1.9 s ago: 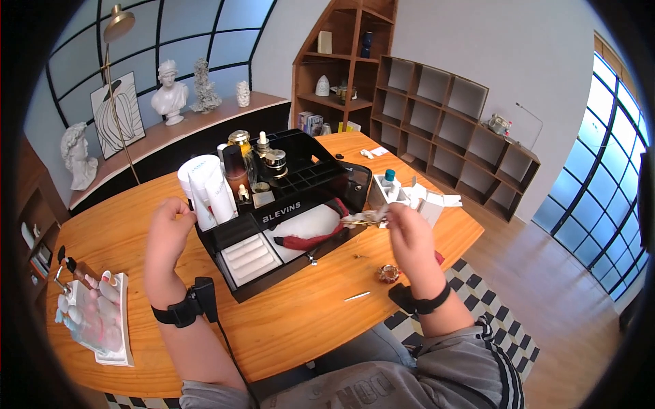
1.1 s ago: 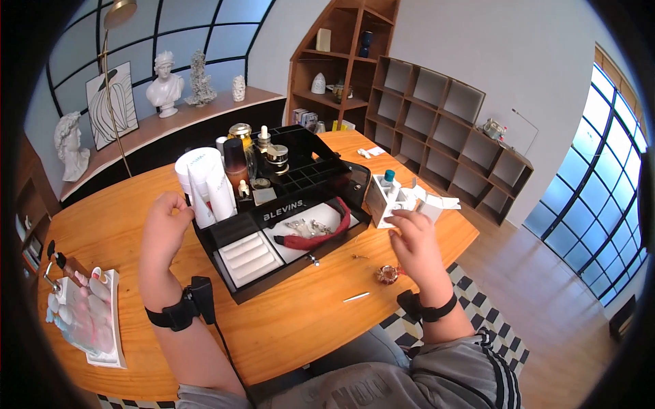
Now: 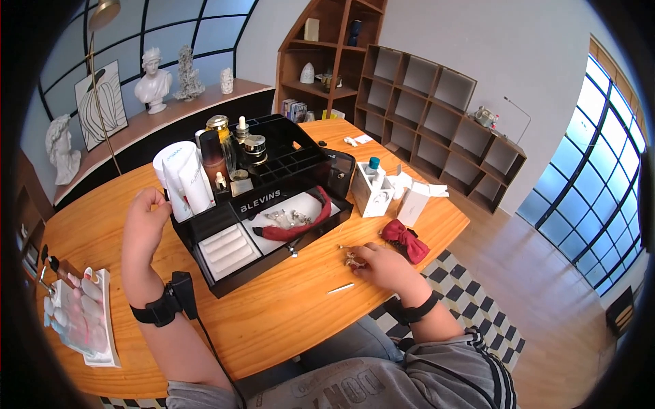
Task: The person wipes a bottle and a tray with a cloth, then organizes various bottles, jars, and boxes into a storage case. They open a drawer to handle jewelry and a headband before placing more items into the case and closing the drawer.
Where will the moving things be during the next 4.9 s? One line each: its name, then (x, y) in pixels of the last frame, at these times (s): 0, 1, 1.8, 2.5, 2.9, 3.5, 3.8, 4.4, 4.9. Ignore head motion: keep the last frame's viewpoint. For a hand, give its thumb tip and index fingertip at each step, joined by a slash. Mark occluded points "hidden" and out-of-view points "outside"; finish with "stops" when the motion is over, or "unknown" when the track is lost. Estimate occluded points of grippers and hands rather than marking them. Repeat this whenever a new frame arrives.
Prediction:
slim silver hair clip: (341, 288) (244, 254) (235, 261) stops
red dangling earrings: hidden (380, 261) (380, 261) (378, 246) (366, 251) (369, 255) (373, 244) (358, 198) (330, 198)
right hand: (357, 269)/(355, 252) (258, 258)/(256, 252) (387, 260)/(388, 256) (387, 243)/(384, 241) (388, 222)/(385, 219) (373, 255)/(373, 249) (375, 241)/(379, 235) (373, 197)/(367, 190) (343, 190)/(336, 186)

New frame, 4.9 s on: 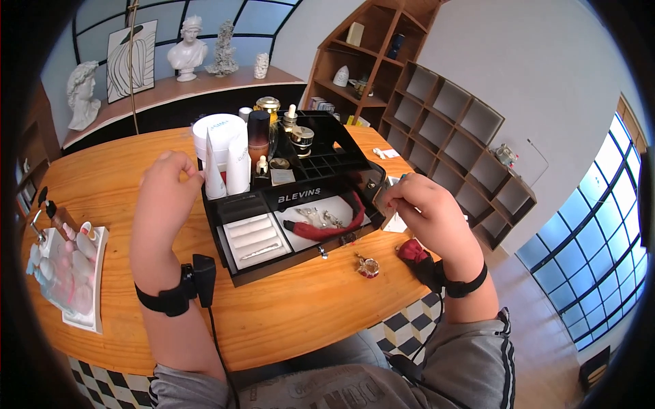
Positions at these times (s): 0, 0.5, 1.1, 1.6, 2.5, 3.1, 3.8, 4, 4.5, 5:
red dangling earrings: (390, 210) (314, 228) (307, 216) (288, 204) (284, 206) (291, 201) (319, 188) (315, 195) (304, 200) (295, 203)
left hand: (193, 175)/(183, 176) (296, 254)/(289, 237) (276, 233)/(275, 234) (257, 202)/(260, 214) (268, 201)/(266, 211) (274, 212)/(271, 213) (275, 207)/(276, 203) (282, 211)/(280, 202) (280, 232)/(279, 221) (272, 215)/(272, 210)
right hand: (395, 203)/(390, 198) (324, 224)/(316, 211) (314, 210)/(308, 188) (303, 207)/(296, 190) (291, 208)/(284, 192) (303, 198)/(296, 179) (325, 187)/(322, 164) (317, 198)/(314, 173) (314, 200)/(310, 176) (305, 207)/(296, 180)

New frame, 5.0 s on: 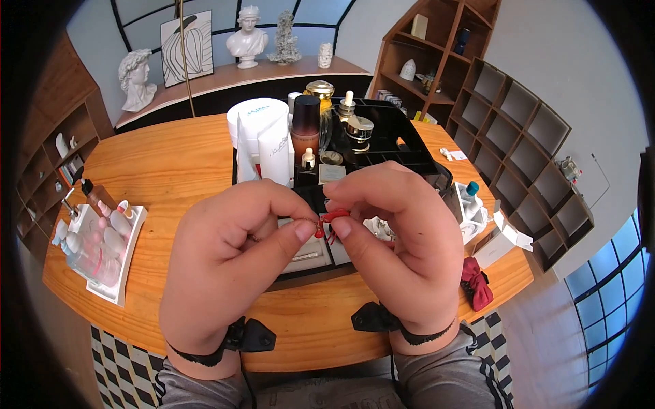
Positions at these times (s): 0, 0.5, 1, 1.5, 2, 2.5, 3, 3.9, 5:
red dangling earrings: (327, 221) (321, 214) (331, 222) (335, 225) (341, 231) (344, 231) (341, 230) (320, 231) (333, 229)
left hand: (300, 230)/(300, 223) (290, 209)/(289, 201) (304, 237)/(310, 224) (302, 230)/(305, 214) (316, 257)/(315, 226) (320, 250)/(319, 238) (301, 250)/(314, 247) (300, 228)/(302, 236) (326, 247)/(325, 226)
right hand: (344, 224)/(330, 190) (340, 224)/(325, 191) (338, 231)/(317, 194) (341, 234)/(337, 191) (354, 223)/(367, 166) (359, 220)/(374, 160) (359, 219)/(355, 186) (338, 225)/(323, 214) (347, 218)/(349, 176)

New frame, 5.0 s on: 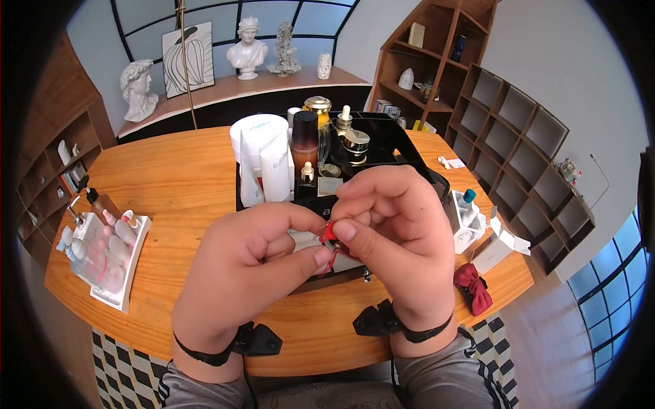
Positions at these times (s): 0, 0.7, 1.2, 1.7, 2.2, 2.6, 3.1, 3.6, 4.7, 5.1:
red dangling earrings: (329, 237) (313, 223) (303, 211) (289, 234) (289, 250) (294, 250) (285, 243) (277, 231) (294, 241) (294, 247)
left hand: (323, 254)/(322, 235) (308, 226)/(307, 227) (306, 224)/(302, 228) (280, 243)/(269, 241) (270, 257)/(265, 256) (263, 236)/(268, 227) (279, 237)/(294, 212) (277, 210)/(282, 181) (265, 223)/(269, 223) (269, 237)/(273, 237)
right hand: (341, 227)/(341, 189) (323, 230)/(311, 200) (314, 213)/(304, 201) (308, 233)/(310, 227) (307, 242)/(308, 241) (307, 246)/(303, 236) (278, 254)/(284, 242) (277, 237)/(286, 234) (299, 228)/(294, 222) (307, 236)/(300, 231)

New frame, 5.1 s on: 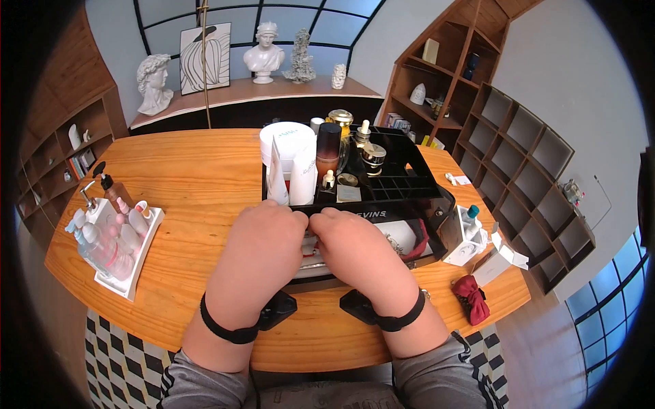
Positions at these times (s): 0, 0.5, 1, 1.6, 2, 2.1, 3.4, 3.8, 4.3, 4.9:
round red and gold hair claw: hidden hidden hidden hidden (419, 298) (419, 298) (395, 252) (396, 258) (420, 252) (446, 245)
black jewelry drawer: (321, 266) (321, 266) (321, 266) (321, 266) (321, 266) (321, 266) (347, 257) (349, 263) stops
left hand: (292, 235)/(295, 236) (298, 229)/(301, 228) (293, 222)/(299, 219) (278, 224)/(282, 218) (212, 188)/(219, 178) (212, 191)/(221, 180) (180, 194)/(190, 183) (189, 196)/(199, 184) (200, 198)/(208, 186) (205, 195)/(215, 185)
right hand: (325, 238)/(319, 232) (316, 242)/(320, 236) (319, 234)/(324, 235) (357, 232)/(361, 220) (443, 278)/(448, 267) (431, 291)/(435, 280) (404, 255)/(405, 240) (404, 263)/(407, 248) unknown

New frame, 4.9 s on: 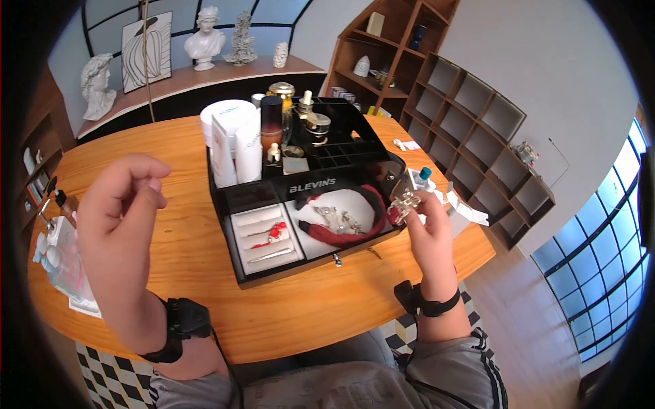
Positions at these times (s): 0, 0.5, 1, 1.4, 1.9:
round red and gold hair claw: (402, 207) (412, 250) (398, 263) (392, 265) hidden
left hand: (149, 185)/(158, 172) (166, 190)/(177, 179) (171, 192)/(183, 180) stops
right hand: (403, 211)/(408, 200) (417, 247)/(420, 242) (406, 260)/(406, 255) (388, 261)/(383, 253) (391, 277)/(378, 270)

